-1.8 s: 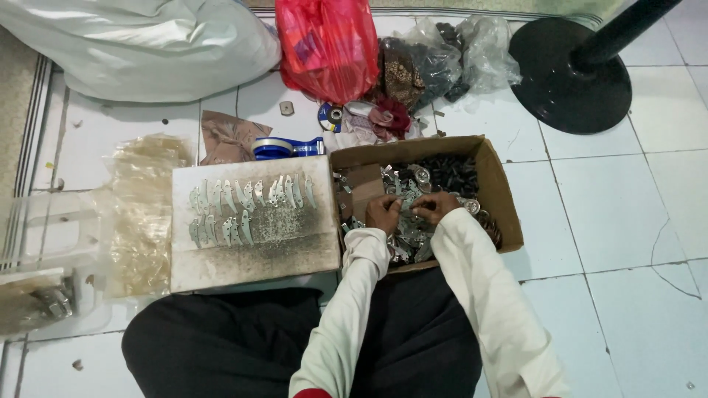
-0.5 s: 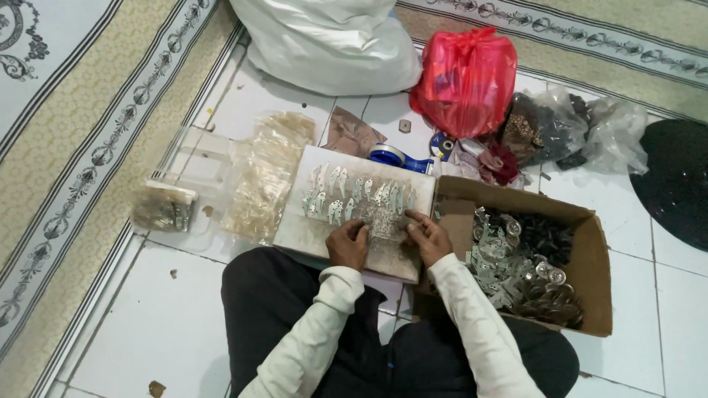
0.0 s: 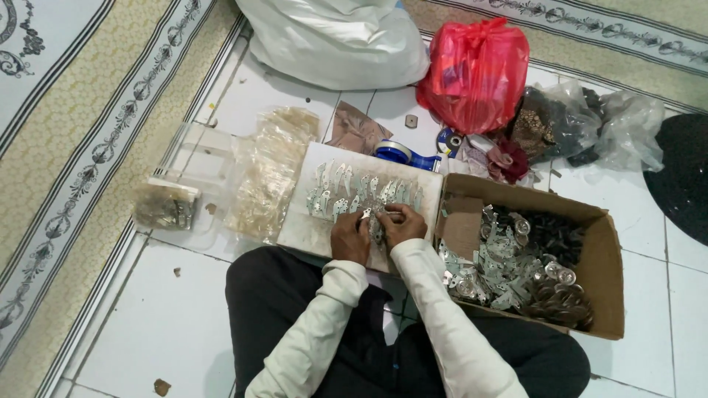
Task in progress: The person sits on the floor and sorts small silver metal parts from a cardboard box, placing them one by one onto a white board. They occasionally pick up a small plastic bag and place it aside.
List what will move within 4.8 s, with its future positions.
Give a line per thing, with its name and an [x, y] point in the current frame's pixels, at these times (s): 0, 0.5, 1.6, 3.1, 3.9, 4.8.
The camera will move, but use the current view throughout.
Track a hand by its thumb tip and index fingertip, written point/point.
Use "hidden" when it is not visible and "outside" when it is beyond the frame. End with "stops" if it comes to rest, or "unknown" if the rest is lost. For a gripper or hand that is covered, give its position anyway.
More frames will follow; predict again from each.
curved silver metal part: hidden hidden hidden hidden [504, 256] [382, 223]
curved silver metal part: hidden hidden hidden [520, 253] [513, 254] [389, 227]
left hand: [366, 219]/[362, 214] [368, 231]/[367, 229] [484, 277]/[485, 275] [499, 261]/[501, 258] [506, 252]/[498, 254] [381, 228]/[380, 221]
right hand: [378, 214]/[386, 206] [374, 232]/[380, 216] [511, 278]/[507, 272] [523, 254]/[526, 250] [518, 255]/[521, 248] [389, 234]/[392, 224]

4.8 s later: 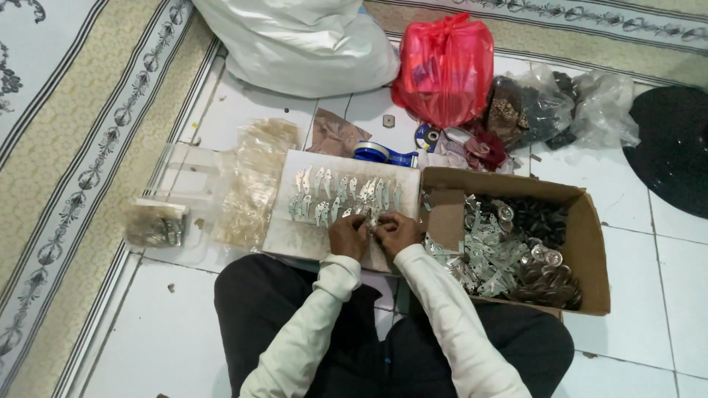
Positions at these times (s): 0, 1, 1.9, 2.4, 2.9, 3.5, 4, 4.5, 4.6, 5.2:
curved silver metal part: hidden hidden hidden [455, 234] [381, 224] stops
curved silver metal part: hidden hidden hidden [483, 225] [401, 234] [392, 227] stops
left hand: [367, 224]/[365, 217] [469, 255]/[468, 254] [473, 249]/[478, 247] [454, 237]/[450, 232] [381, 230]/[379, 224] [378, 230]/[376, 227] [454, 253]/[458, 250] [459, 267]/[460, 266] [461, 266]/[460, 268] [481, 261]/[474, 262]
right hand: [375, 229]/[378, 219] [504, 250]/[499, 243] [491, 256]/[494, 254] [484, 232]/[489, 225] [405, 236]/[405, 226] [402, 228]/[404, 220] [509, 249]/[506, 242] [493, 259]/[492, 252] [494, 261]/[494, 252] [501, 250]/[498, 246]

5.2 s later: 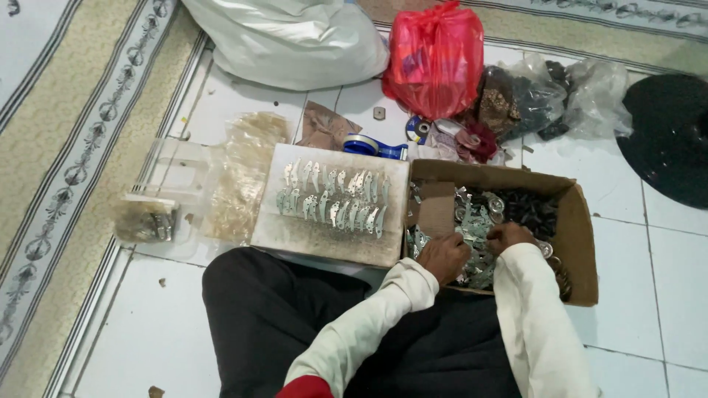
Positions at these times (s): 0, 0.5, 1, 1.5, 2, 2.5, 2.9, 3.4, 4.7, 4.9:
clear plastic bag: hidden hidden [235, 190] [253, 196] [325, 279] [325, 288] [331, 270] [319, 283] [326, 268] [321, 264]
left hand: [468, 255]/[461, 256] [295, 206]/[291, 198] [232, 198]/[225, 198] [237, 198]/[227, 177] [293, 267]/[311, 243] [300, 269]/[321, 249] [326, 264]/[322, 246] [366, 269]/[359, 265] [341, 269]/[336, 260] [344, 264]/[342, 260]
right hand: [490, 243]/[487, 239] [480, 216]/[486, 222] [484, 223]/[492, 222] [475, 215]/[476, 217] [384, 245]/[379, 241] [372, 257]/[367, 238] [376, 262]/[376, 241] [360, 276]/[364, 268] [372, 260]/[376, 247] [366, 260]/[369, 245]

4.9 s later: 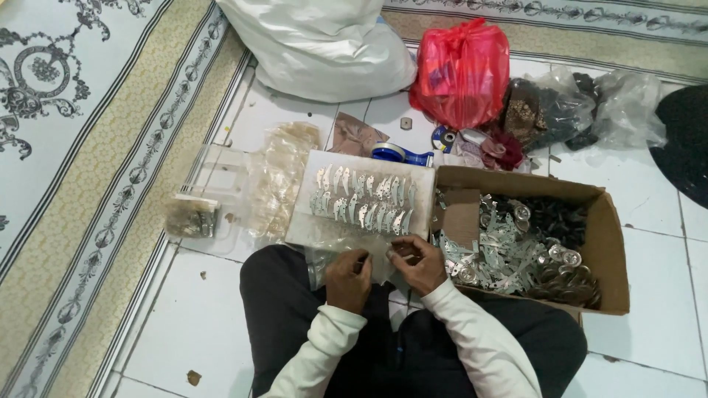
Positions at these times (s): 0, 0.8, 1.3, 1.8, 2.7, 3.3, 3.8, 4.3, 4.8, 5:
clear plastic bag: [348, 256] [314, 230] [334, 218] [328, 215] [329, 209] [313, 218] [302, 220] [305, 221] [308, 221] [321, 217]
curved silver metal part: [412, 195] [407, 197] [404, 199] [408, 173] [337, 219] hidden hidden hidden hidden hidden
curved silver metal part: hidden hidden hidden hidden hidden hidden hidden [394, 188] [406, 177] [364, 182]
left hand: [369, 258]/[368, 254] [312, 214]/[311, 210] [341, 222]/[340, 218] [334, 221]/[335, 215] [342, 221]/[343, 217] [308, 213]/[308, 208] [298, 215]/[297, 211] [295, 214]/[295, 209] [299, 214]/[298, 209] [308, 210]/[308, 205]
right hand: [391, 253]/[393, 240] [405, 200]/[413, 195] [405, 196]/[413, 196] [414, 180]/[401, 183] [338, 220]/[342, 212] [401, 190]/[405, 184] [387, 193]/[397, 188] [391, 189]/[400, 190] [404, 178]/[409, 179] [374, 183]/[377, 171]

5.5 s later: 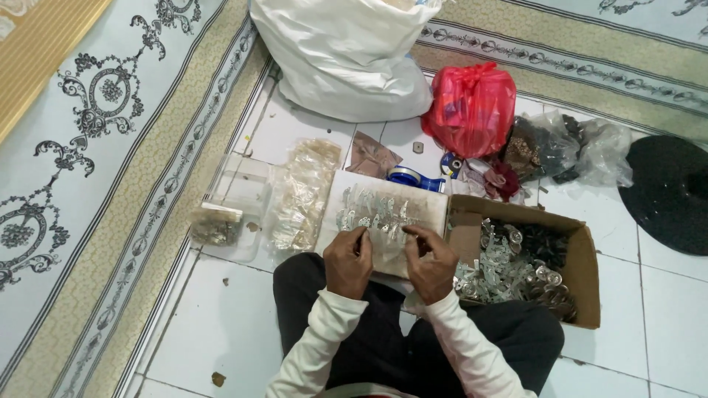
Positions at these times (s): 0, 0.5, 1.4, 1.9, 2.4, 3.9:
clear plastic bag: [385, 243] [374, 243] [364, 242] [370, 240] [371, 242] [360, 243]
curved silver metal part: hidden hidden [409, 211] [412, 201] [391, 226] hidden
left hand: [365, 233]/[366, 229] [359, 235]/[358, 229] [349, 235]/[349, 230] [357, 232]/[357, 227] [352, 231]/[352, 226] [348, 229]/[350, 223]
right hand: [410, 236]/[403, 227] [391, 210]/[407, 207] [410, 213]/[417, 213] [416, 208]/[419, 195] [399, 229]/[397, 222] [371, 239]/[368, 228]

